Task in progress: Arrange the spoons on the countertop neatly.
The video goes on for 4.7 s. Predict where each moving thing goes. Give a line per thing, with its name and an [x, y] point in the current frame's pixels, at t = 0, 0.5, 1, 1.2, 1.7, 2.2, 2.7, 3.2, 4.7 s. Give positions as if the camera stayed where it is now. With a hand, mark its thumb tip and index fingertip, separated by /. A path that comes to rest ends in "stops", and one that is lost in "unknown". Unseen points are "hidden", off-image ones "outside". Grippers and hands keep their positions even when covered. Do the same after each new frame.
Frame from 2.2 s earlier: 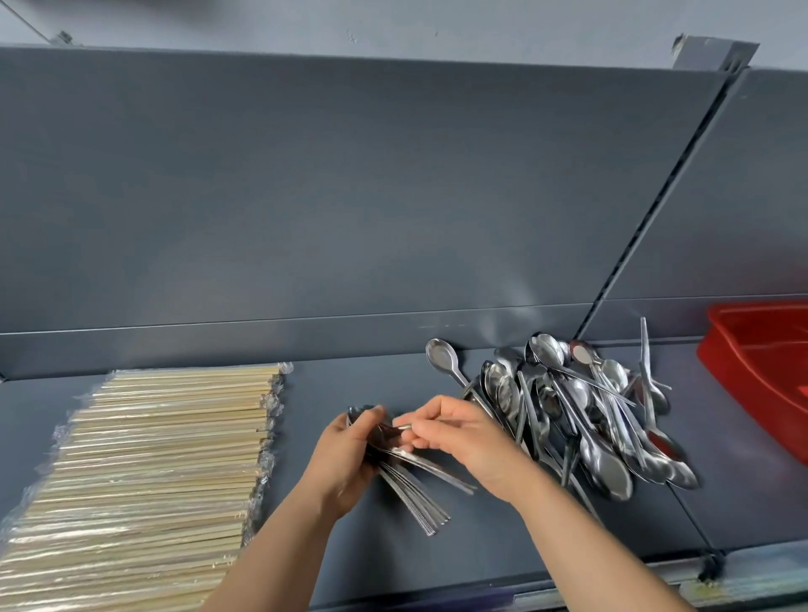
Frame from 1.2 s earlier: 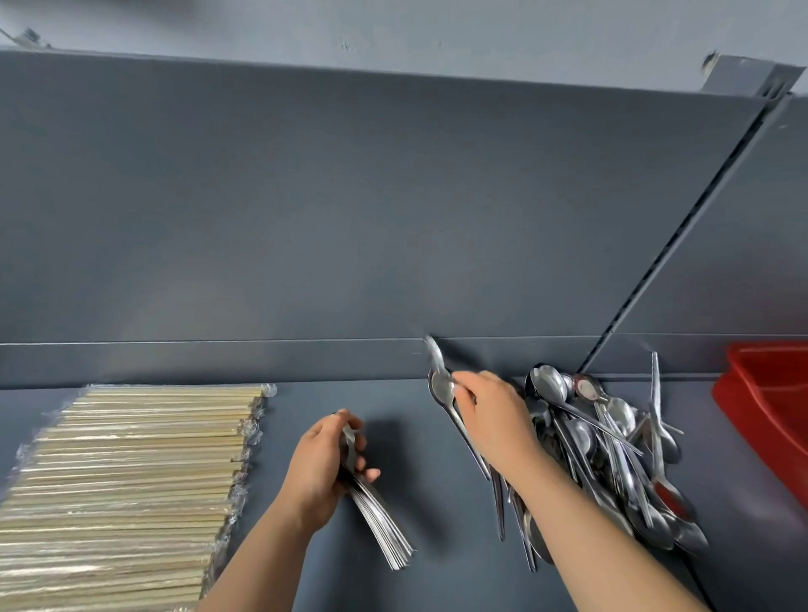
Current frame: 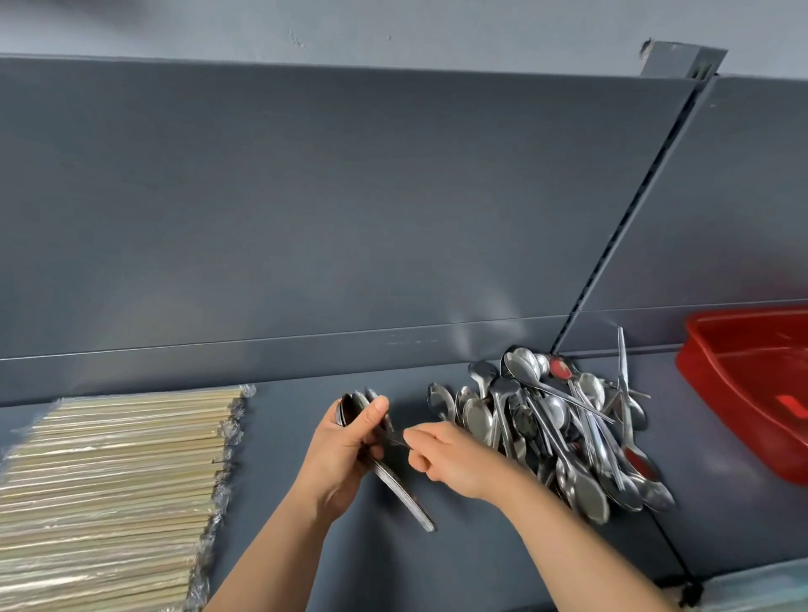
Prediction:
stacked bunch of steel spoons: [383, 469] [361, 502] [414, 493] [420, 495] [445, 459] [434, 455] [462, 454] [511, 468] [574, 508]
steel spoon: hidden [458, 439] [417, 468] hidden hidden hidden hidden hidden hidden
steel spoon: [480, 427] [480, 427] [480, 427] [488, 445] [500, 433] [487, 424] [492, 425] hidden hidden
left hand: [391, 403]/[381, 410] [353, 406]/[366, 416] [417, 415]/[411, 422] [414, 423]/[421, 417] [480, 409]/[461, 399] [425, 388]/[417, 390] [438, 392]/[433, 392] [479, 402]/[487, 404] [565, 417]/[552, 426]
right hand: [405, 435]/[424, 461] [454, 451]/[466, 456] [434, 480]/[429, 488] [491, 446]/[488, 452] [490, 427]/[487, 431] [471, 439]/[478, 440] [493, 427]/[490, 451] [607, 406]/[590, 402] [619, 452]/[630, 442]

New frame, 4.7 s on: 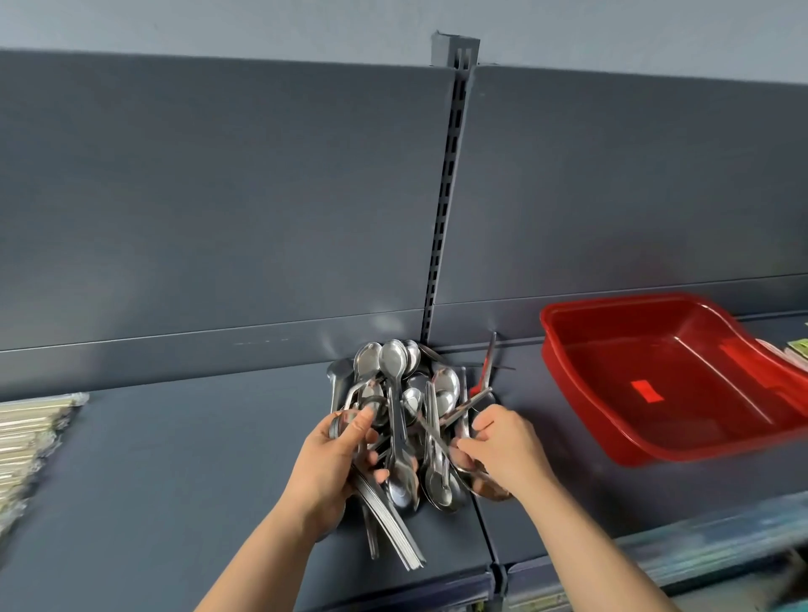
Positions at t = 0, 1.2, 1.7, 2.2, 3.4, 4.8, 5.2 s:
stacked bunch of steel spoons: [376, 501] [365, 513] [364, 527] [343, 492] [417, 515] [445, 514] [470, 500]
steel spoon: [489, 370] [489, 370] [489, 370] [489, 370] [489, 370] [504, 378] [455, 391]
steel spoon: hidden [467, 440] [410, 411] [399, 406] hidden hidden hidden
steel spoon: hidden hidden hidden [457, 494] [482, 410] [471, 494] hidden
left hand: [377, 409]/[372, 419] [374, 423]/[368, 428] [398, 464]/[386, 439] [370, 418]/[391, 428] [410, 416]/[400, 427] [406, 391]/[430, 424] [456, 391]/[472, 416]
right hand: [459, 443]/[471, 433] [471, 440]/[475, 449] [406, 424]/[407, 442] [429, 384]/[417, 363] [483, 397]/[485, 404] [518, 393]/[515, 396] [465, 423]/[468, 422]

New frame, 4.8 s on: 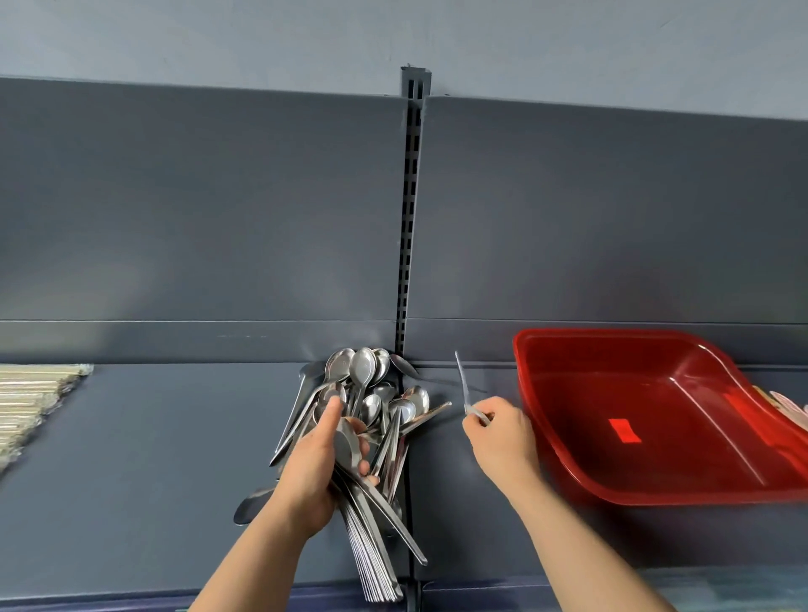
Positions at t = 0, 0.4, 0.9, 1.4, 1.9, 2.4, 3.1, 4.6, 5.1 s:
stacked bunch of steel spoons: [361, 517] [386, 507] [302, 499] [280, 511] [285, 493] [274, 465] [264, 483] [325, 463] [300, 461]
steel spoon: [467, 397] [399, 401] hidden hidden hidden hidden hidden hidden hidden
steel spoon: hidden hidden [392, 483] [384, 480] [353, 408] [308, 409] [300, 422] hidden hidden
pair of steel spoons: hidden hidden hidden hidden hidden hidden hidden [386, 427] [400, 442]
left hand: [345, 393]/[367, 429] [391, 399]/[406, 426] [303, 436]/[314, 420] [289, 441]/[301, 425] [296, 410]/[295, 412] [268, 402]/[257, 398] [271, 386]/[283, 418] [314, 387]/[309, 388] [296, 369]/[299, 389]
right hand: [475, 414]/[472, 416] [398, 432]/[397, 431] [396, 436]/[425, 459] [377, 443]/[388, 460] [374, 394]/[372, 401] [325, 398]/[320, 408] [316, 427]/[305, 410] [393, 433]/[392, 426] [405, 418]/[421, 431]

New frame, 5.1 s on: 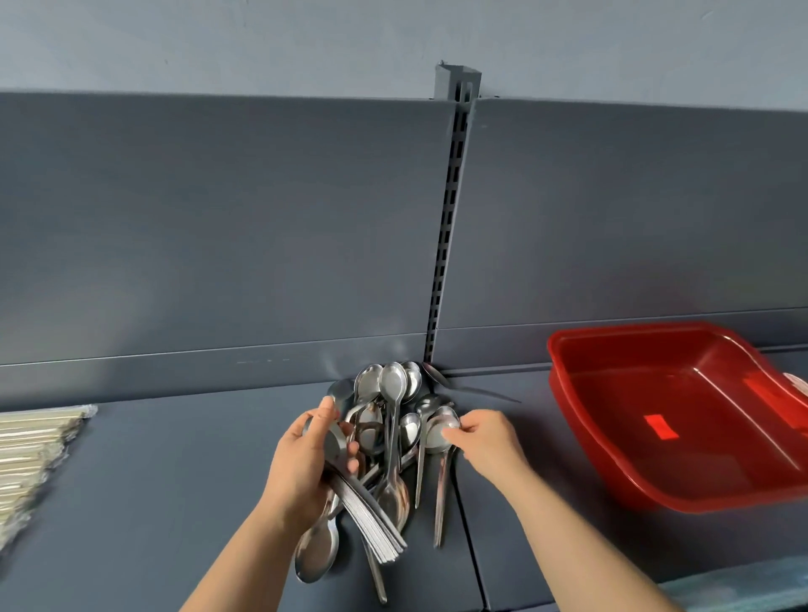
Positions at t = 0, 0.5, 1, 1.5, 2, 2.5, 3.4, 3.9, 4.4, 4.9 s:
stacked bunch of steel spoons: [356, 500] [390, 493] [377, 507] [350, 532] [370, 504] [337, 522] [332, 551] [281, 537] [287, 570] [327, 553]
pair of steel spoons: [444, 461] [463, 416] [396, 478] [331, 499] hidden hidden hidden hidden hidden hidden
steel spoon: hidden hidden hidden [413, 456] [379, 430] [336, 485] hidden hidden hidden hidden
steel spoon: hidden hidden hidden hidden hidden [387, 480] [383, 446] [289, 496] hidden hidden
steel spoon: hidden hidden hidden hidden hidden hidden hidden [382, 479] [376, 455] [366, 470]
left hand: [338, 398]/[343, 419] [405, 419]/[392, 404] [404, 444]/[394, 418] [346, 459]/[343, 446] [357, 412]/[355, 421] [315, 440]/[317, 414] [310, 444]/[331, 445] [244, 452]/[253, 430] [267, 465]/[284, 455] [316, 474]/[318, 460]
right hand: [446, 435]/[466, 448] [472, 366]/[465, 373] [388, 416]/[385, 430] [413, 451]/[428, 468] [391, 444]/[386, 462] [378, 466]/[419, 479] [365, 453]/[360, 462] [384, 466]/[404, 485] [372, 487]/[374, 472] [341, 476]/[319, 496]

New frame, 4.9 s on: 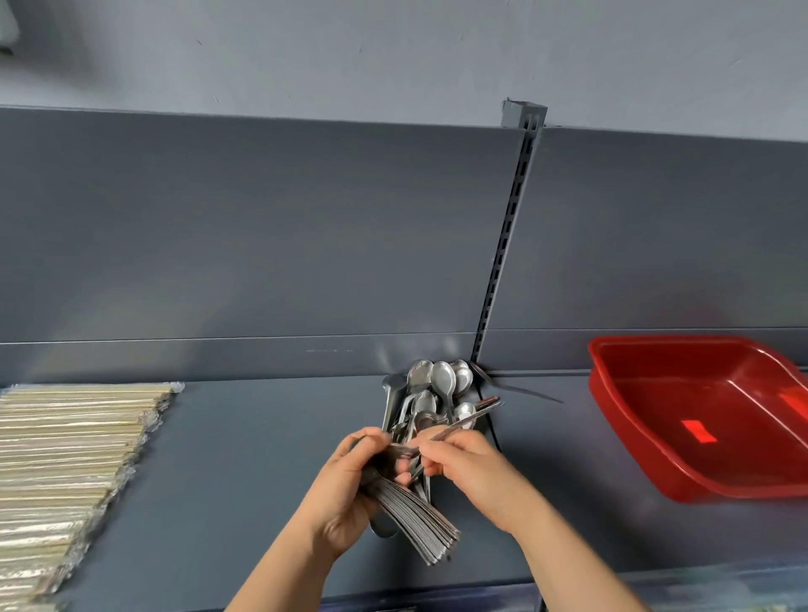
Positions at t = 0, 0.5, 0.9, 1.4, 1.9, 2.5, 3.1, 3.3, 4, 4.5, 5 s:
stacked bunch of steel spoons: [404, 507] [401, 479] [395, 482] [400, 476] [393, 477] [440, 474] [443, 457] [439, 451] [415, 474] [396, 493] [399, 479]
steel spoon: [439, 435] [410, 438] hidden hidden hidden hidden hidden hidden hidden hidden hidden
steel spoon: [446, 394] [446, 394] [453, 404] [445, 400] [394, 459] hidden hidden hidden hidden hidden hidden
steel spoon: hidden hidden [451, 438] [451, 438] [451, 438] [468, 420] [449, 431] hidden hidden hidden hidden
steel spoon: [510, 387] [510, 387] [510, 387] [510, 387] [510, 387] [505, 385] [501, 383] [501, 373] [412, 448] [388, 458] [411, 427]
left hand: [395, 437]/[392, 430] [382, 414]/[374, 410] [372, 424]/[374, 404] [383, 406]/[382, 404] [378, 425]/[372, 402] [453, 400]/[439, 394] [435, 407]/[424, 388] [427, 411]/[420, 387] [406, 396]/[397, 403] [395, 439]/[378, 416] [394, 407]/[381, 405]
right hand: [416, 441]/[401, 453] [436, 440]/[426, 436] [454, 439]/[461, 461] [467, 437]/[460, 447] [478, 411]/[483, 430] [466, 383]/[465, 389] [517, 384]/[508, 387] [519, 380]/[510, 384] [411, 459]/[406, 451] [380, 450]/[400, 465] [426, 448]/[424, 446]

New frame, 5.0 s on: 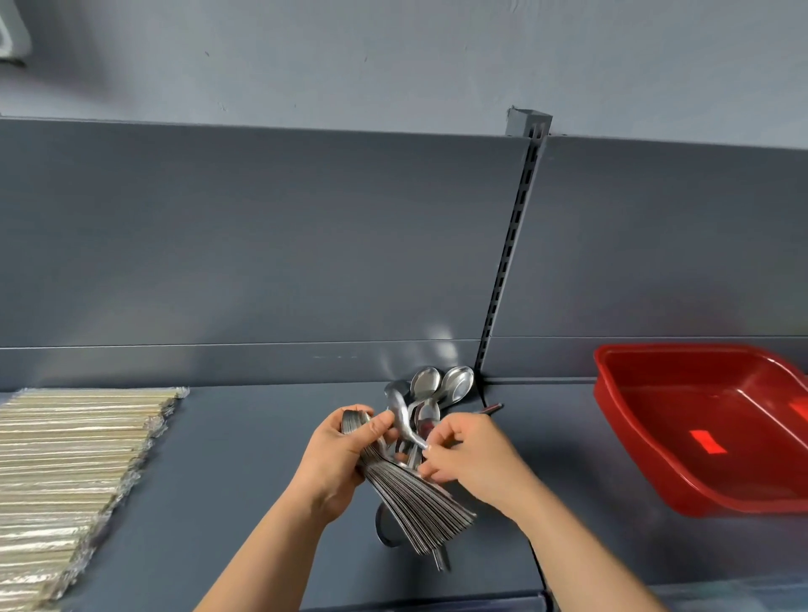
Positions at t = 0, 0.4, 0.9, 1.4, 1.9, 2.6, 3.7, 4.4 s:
stacked bunch of steel spoons: [401, 490] [411, 488] [402, 473] [386, 494] [412, 490] [350, 564] [354, 541] [377, 541]
steel spoon: [414, 437] [407, 456] hidden hidden hidden hidden hidden hidden
steel spoon: [465, 419] [465, 419] [465, 419] [449, 433] [414, 462] hidden hidden hidden
steel spoon: [393, 517] [393, 517] [393, 517] [393, 517] [393, 517] [404, 497] [362, 513] hidden
steel spoon: hidden hidden hidden hidden hidden [428, 498] [442, 495] [423, 470]
left hand: [397, 417]/[384, 414] [397, 413]/[394, 397] [383, 410]/[379, 400] [375, 412]/[373, 410] [402, 424]/[389, 415] [348, 461]/[349, 466] [337, 486]/[339, 458] [370, 471]/[366, 452]
right hand: [429, 458]/[427, 456] [413, 471]/[405, 459] [408, 470]/[390, 452] [475, 432]/[473, 439] [427, 467]/[424, 486] [412, 445]/[419, 449] [435, 474]/[460, 484] [460, 489]/[459, 491]

